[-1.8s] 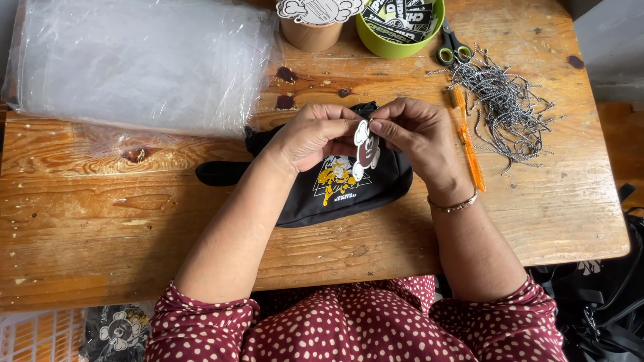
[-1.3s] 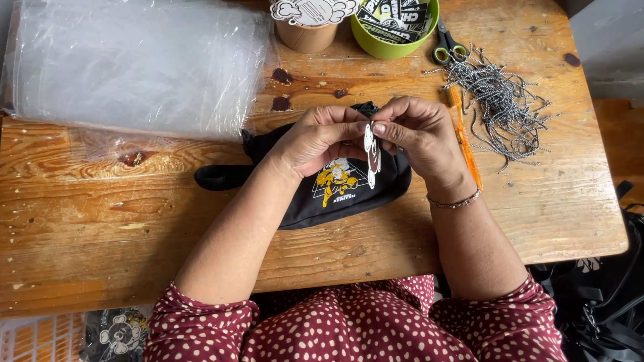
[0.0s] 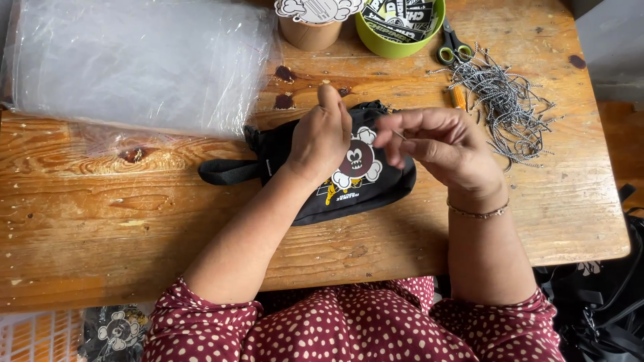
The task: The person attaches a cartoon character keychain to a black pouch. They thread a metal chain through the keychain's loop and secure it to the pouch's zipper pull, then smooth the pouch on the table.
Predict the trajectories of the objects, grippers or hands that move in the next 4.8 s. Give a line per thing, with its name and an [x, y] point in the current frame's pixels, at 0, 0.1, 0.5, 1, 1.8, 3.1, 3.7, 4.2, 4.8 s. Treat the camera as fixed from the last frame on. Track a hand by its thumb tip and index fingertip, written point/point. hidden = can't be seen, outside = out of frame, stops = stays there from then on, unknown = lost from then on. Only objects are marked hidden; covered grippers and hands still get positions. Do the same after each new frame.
black pouch with yellow cartoon print: [333, 173] [333, 173] [333, 173] [333, 173] [326, 178] [327, 178] [328, 182] [329, 184] [332, 187]
cartoon skull-and-crossbones keychain tag: [356, 159] [357, 166] [358, 168] [369, 172] [368, 167] [363, 171] [365, 172] [368, 171] [371, 173]
thin metal chain: [399, 135] [388, 130] [370, 130] [363, 119] [355, 132] [352, 148] [353, 148] [354, 136] [358, 137]
left hand: [342, 105]/[338, 106] [352, 111]/[347, 111] [356, 112]/[352, 108] [356, 110]/[355, 108] [342, 132]/[346, 111] [341, 116]/[345, 109] [353, 118]/[347, 126] [348, 119]/[349, 121] [352, 121]/[349, 129]
right hand: [404, 149]/[384, 124] [397, 156]/[376, 110] [382, 126]/[380, 124] [361, 132]/[356, 128] [363, 143]/[364, 139] [359, 147]/[358, 143] [359, 146]/[359, 143] [360, 143]/[358, 143] [364, 143]/[365, 144]

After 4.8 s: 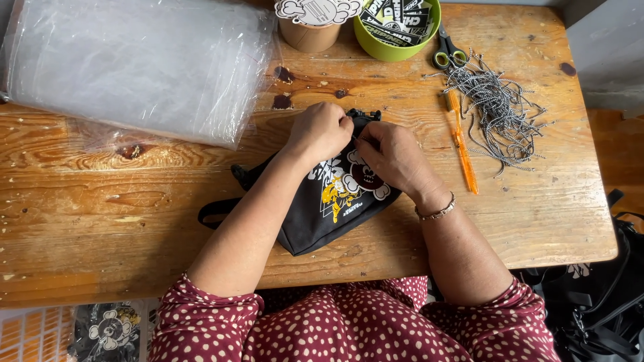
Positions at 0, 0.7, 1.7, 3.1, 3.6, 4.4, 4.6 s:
thin metal chain: [354, 139] [352, 134] [348, 136] [354, 128] [358, 123] hidden hidden
left hand: [348, 123]/[345, 131] [341, 121]/[347, 120] [338, 131]/[341, 135] [348, 121]/[344, 106] [345, 126]/[337, 109] [334, 126]/[346, 129] [329, 130]/[339, 132]
right hand: [360, 144]/[361, 146] [361, 140]/[360, 144] [356, 144]/[356, 146] [362, 137]/[359, 138] [369, 128]/[364, 122] [360, 132]/[356, 127] [360, 132]/[356, 128]

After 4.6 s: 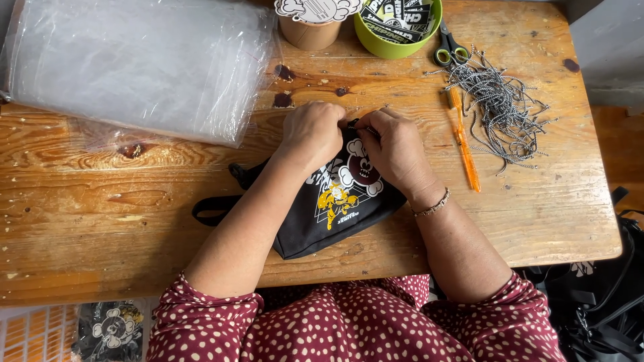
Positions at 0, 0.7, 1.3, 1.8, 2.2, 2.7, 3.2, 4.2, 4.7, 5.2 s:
cartoon skull-and-crossbones keychain tag: [363, 168] [363, 168] [366, 173] [371, 175] [371, 175] [373, 175] [373, 173] [376, 172] [378, 173] [374, 178]
left hand: [330, 129]/[340, 130] [337, 138]/[336, 139] [343, 145]/[343, 132] [343, 135]/[350, 132] [345, 139]/[353, 128] [345, 137]/[353, 130] [344, 122]/[351, 119] [345, 123]/[353, 108] [353, 124]/[359, 107] [351, 123]/[355, 106]

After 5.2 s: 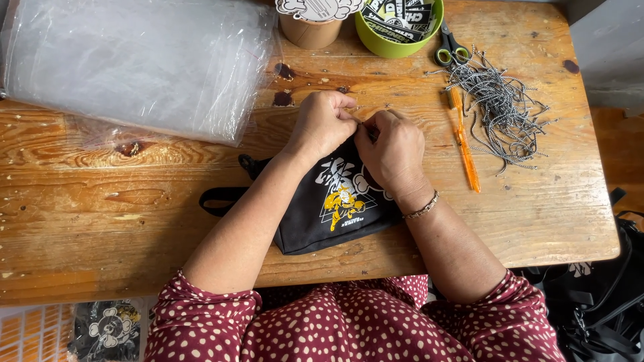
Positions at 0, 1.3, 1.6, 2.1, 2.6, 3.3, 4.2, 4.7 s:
thin metal chain: [356, 119] [352, 125] hidden hidden hidden hidden [362, 127] [365, 129]
left hand: [352, 123]/[356, 105] [345, 126]/[341, 109] [342, 132]/[333, 106] [340, 133]/[337, 111] [345, 133]/[359, 128] [350, 123]/[349, 126] [357, 130]/[361, 124] [372, 136]/[367, 130]
right hand: [361, 129]/[368, 129] [357, 135]/[362, 131] [356, 135]/[360, 131] [354, 135]/[359, 132] [357, 132]/[364, 131] [358, 128]/[365, 130] [367, 129]/[366, 125] [374, 131]/[369, 126]

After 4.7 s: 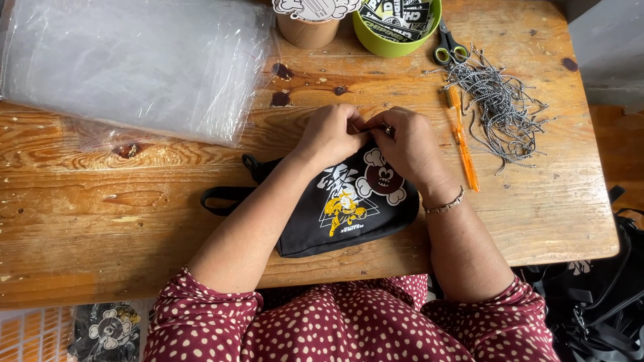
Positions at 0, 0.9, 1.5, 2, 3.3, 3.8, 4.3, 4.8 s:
left hand: [370, 136]/[365, 130] [362, 130]/[367, 125] [364, 133]/[371, 127] [358, 128]/[369, 124] [359, 131]/[361, 128] [358, 134]/[360, 133] [361, 133]/[364, 128] [364, 133]/[365, 126]

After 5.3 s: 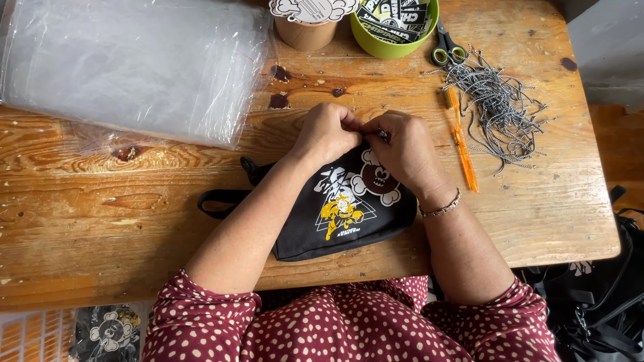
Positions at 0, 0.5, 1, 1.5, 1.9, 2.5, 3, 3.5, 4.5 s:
cartoon skull-and-crossbones keychain tag: [378, 177] [374, 166] [372, 166] stops
left hand: [365, 135]/[364, 129] [357, 137]/[363, 129] [352, 133]/[365, 126] [352, 134]/[364, 126] [352, 134]/[365, 126] [353, 131]/[362, 116] [358, 138]/[361, 118] [355, 135]/[360, 118] [353, 136]/[359, 119]
right hand: [369, 138]/[361, 130] [369, 130]/[369, 125] [369, 132]/[367, 128] [366, 136]/[364, 132] [367, 140]/[365, 136] [366, 130]/[366, 129] [362, 127]/[365, 126] [361, 127]/[363, 125] [366, 131]/[366, 127]

